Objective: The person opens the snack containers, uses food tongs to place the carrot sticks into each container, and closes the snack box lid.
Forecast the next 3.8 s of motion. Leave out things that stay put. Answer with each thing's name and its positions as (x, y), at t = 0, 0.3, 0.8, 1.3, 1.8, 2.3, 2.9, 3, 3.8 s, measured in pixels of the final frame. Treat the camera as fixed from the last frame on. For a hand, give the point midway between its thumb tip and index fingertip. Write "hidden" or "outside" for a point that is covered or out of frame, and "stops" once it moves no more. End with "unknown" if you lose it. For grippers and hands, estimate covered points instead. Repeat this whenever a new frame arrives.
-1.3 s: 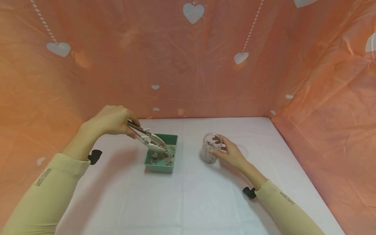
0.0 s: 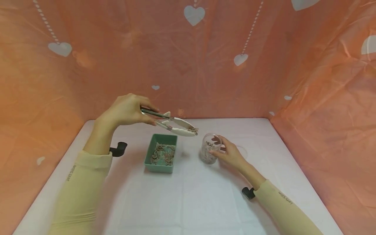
metal tongs with white tips: (169, 122) (184, 124) (195, 128) (194, 128) (164, 126) (145, 133) (150, 142) stops
bunch of brownish snack sticks: (194, 131) (209, 136) (216, 142) hidden hidden hidden hidden hidden hidden
left hand: (155, 119) (171, 121) (181, 124) (181, 124) (153, 123) (135, 133) (142, 139) stops

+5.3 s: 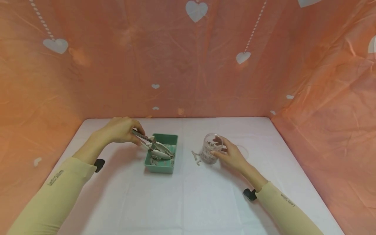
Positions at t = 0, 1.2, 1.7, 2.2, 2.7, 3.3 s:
metal tongs with white tips: (152, 144) (147, 133) (149, 127) (171, 120) (192, 126) (193, 128)
bunch of brownish snack sticks: (170, 157) (170, 144) (174, 136) (197, 129) (216, 139) hidden
left hand: (141, 141) (135, 132) (135, 124) (157, 117) (180, 121) (181, 123)

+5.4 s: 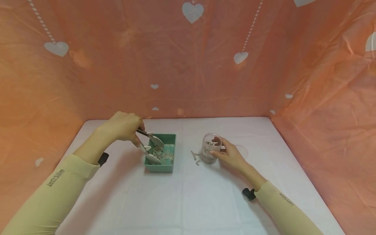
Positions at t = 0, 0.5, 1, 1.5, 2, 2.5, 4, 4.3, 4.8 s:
metal tongs with white tips: (149, 142) (148, 142) (148, 142) (148, 142) (146, 137) (145, 142) (148, 141) (148, 138) (146, 134)
bunch of brownish snack sticks: hidden hidden hidden hidden hidden hidden (160, 156) (163, 154) (163, 149)
left hand: (139, 141) (138, 140) (137, 139) (137, 139) (135, 135) (136, 139) (138, 137) (136, 134) (135, 131)

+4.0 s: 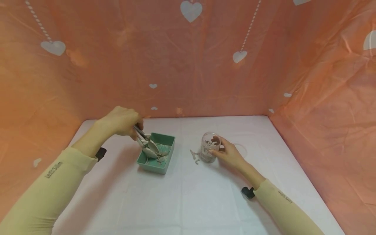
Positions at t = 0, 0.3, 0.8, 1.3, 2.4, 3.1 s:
metal tongs with white tips: (146, 141) (146, 138) (145, 134) (151, 124) (196, 125) (179, 123)
bunch of brownish snack sticks: (159, 156) (161, 153) (162, 149) (172, 136) (217, 138) hidden
left hand: (136, 137) (135, 134) (134, 131) (139, 121) (183, 120) (166, 120)

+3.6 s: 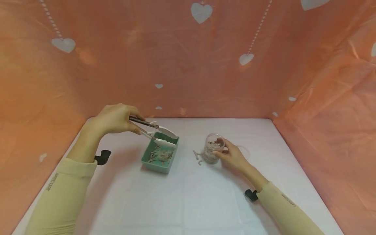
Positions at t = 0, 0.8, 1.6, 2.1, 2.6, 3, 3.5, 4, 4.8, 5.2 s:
metal tongs with white tips: (153, 131) (153, 140) (153, 144) (153, 143) (147, 135) (150, 130) (179, 124) (197, 126) (166, 115) (136, 116)
bunch of brownish snack sticks: hidden hidden (168, 155) (169, 153) (168, 144) (173, 139) (203, 133) (220, 137) hidden hidden
left hand: (141, 128) (143, 138) (142, 142) (141, 141) (135, 135) (138, 129) (165, 121) (185, 123) (154, 118) (125, 123)

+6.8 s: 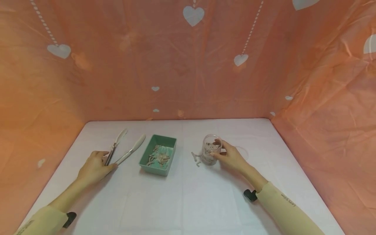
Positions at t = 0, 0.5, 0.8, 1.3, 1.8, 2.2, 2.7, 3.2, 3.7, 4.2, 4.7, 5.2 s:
clear round plastic lid: (240, 153) (240, 153) (240, 153) (240, 153) (240, 153) (238, 146) (222, 139) (215, 140) stops
left hand: (110, 159) (134, 133) (172, 128) (201, 139) (208, 146) (209, 146) (208, 146) (207, 146) stops
right hand: (211, 147) (217, 142) (230, 140) (236, 153) (237, 154) (235, 145) (219, 140) (211, 142) stops

